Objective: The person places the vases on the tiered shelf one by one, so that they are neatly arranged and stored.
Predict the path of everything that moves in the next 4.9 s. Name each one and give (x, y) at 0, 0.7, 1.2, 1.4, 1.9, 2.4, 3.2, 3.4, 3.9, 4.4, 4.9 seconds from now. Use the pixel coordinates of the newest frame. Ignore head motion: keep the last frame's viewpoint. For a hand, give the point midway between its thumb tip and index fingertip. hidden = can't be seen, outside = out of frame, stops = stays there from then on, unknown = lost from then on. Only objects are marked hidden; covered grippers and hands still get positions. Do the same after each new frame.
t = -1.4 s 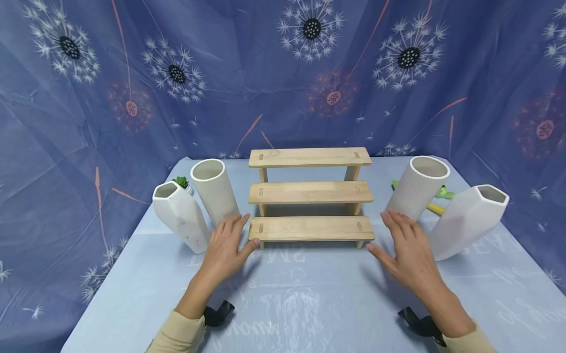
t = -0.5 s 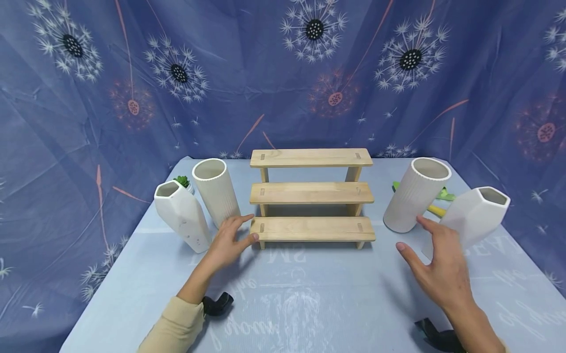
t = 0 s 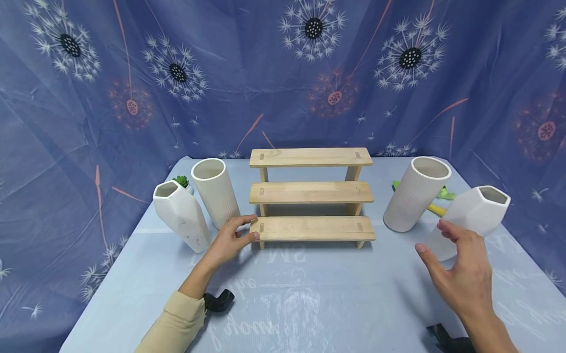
white faceted vase: (471, 219) (471, 219) (471, 219) (471, 219) (471, 219) (471, 219) (467, 222) (467, 222) (464, 223) (451, 224) (429, 213)
right hand: (435, 235) (479, 239) (493, 235) (496, 235) (484, 233) (477, 231) (471, 233) (471, 233) (469, 233) (452, 231) (427, 218)

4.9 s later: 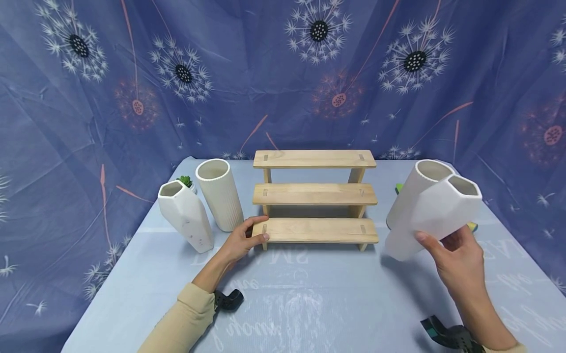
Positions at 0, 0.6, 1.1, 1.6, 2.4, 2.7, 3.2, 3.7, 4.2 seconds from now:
white faceted vase: (434, 216) (404, 204) (380, 201) (365, 198) (354, 197) stops
right hand: (432, 221) (401, 208) (378, 203) (364, 202) (355, 202) (354, 202) (359, 204) (371, 219) (370, 226)

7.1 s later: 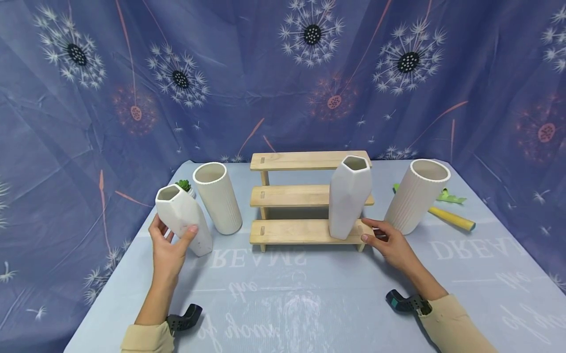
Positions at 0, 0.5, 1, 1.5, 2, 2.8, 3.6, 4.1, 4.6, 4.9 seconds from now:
white faceted vase: (184, 219) (184, 219) (184, 220) (181, 221) (215, 214) (268, 200) (277, 197) stops
left hand: (174, 220) (183, 222) (183, 222) (183, 226) (217, 217) (268, 203) (278, 199) (277, 198) (261, 205) (244, 213)

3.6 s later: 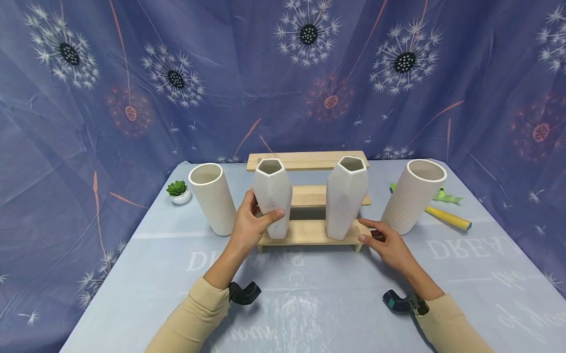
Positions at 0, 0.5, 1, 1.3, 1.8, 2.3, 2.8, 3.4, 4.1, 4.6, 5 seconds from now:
left hand: (274, 200) (274, 199) (258, 206) (241, 214) (210, 213) (201, 205) (206, 201) (212, 200) stops

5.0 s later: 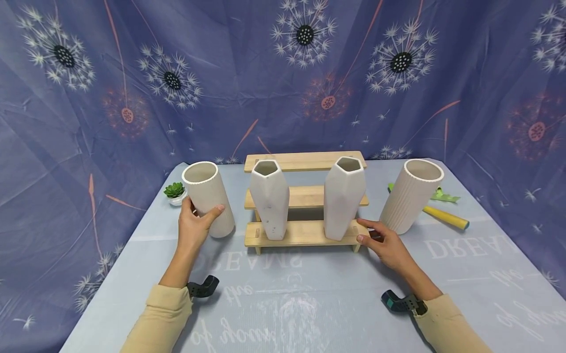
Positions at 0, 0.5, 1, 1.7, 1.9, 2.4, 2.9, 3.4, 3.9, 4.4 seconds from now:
white ribbed cylindrical vase: (209, 198) (200, 182) (206, 159) (233, 131) (240, 128) (256, 118) (264, 117) (267, 118) stops
left hand: (208, 199) (200, 181) (207, 158) (234, 131) (241, 128) (256, 119) (266, 118) (268, 118) unknown

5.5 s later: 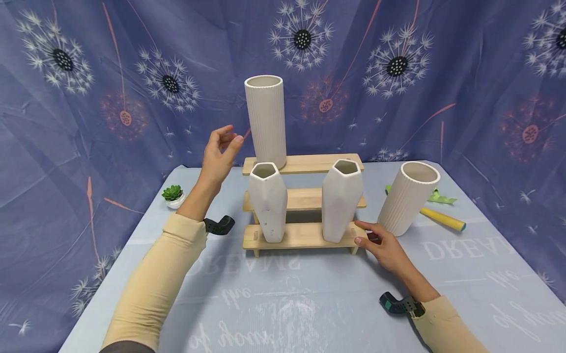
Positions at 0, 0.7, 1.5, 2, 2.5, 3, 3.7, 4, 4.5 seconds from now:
left hand: (236, 131) (229, 176) (246, 226) (256, 235) (262, 234) stops
right hand: (359, 233) (358, 233) (358, 233) (358, 232) (358, 233) (358, 233) (365, 232) (375, 233) (395, 232)

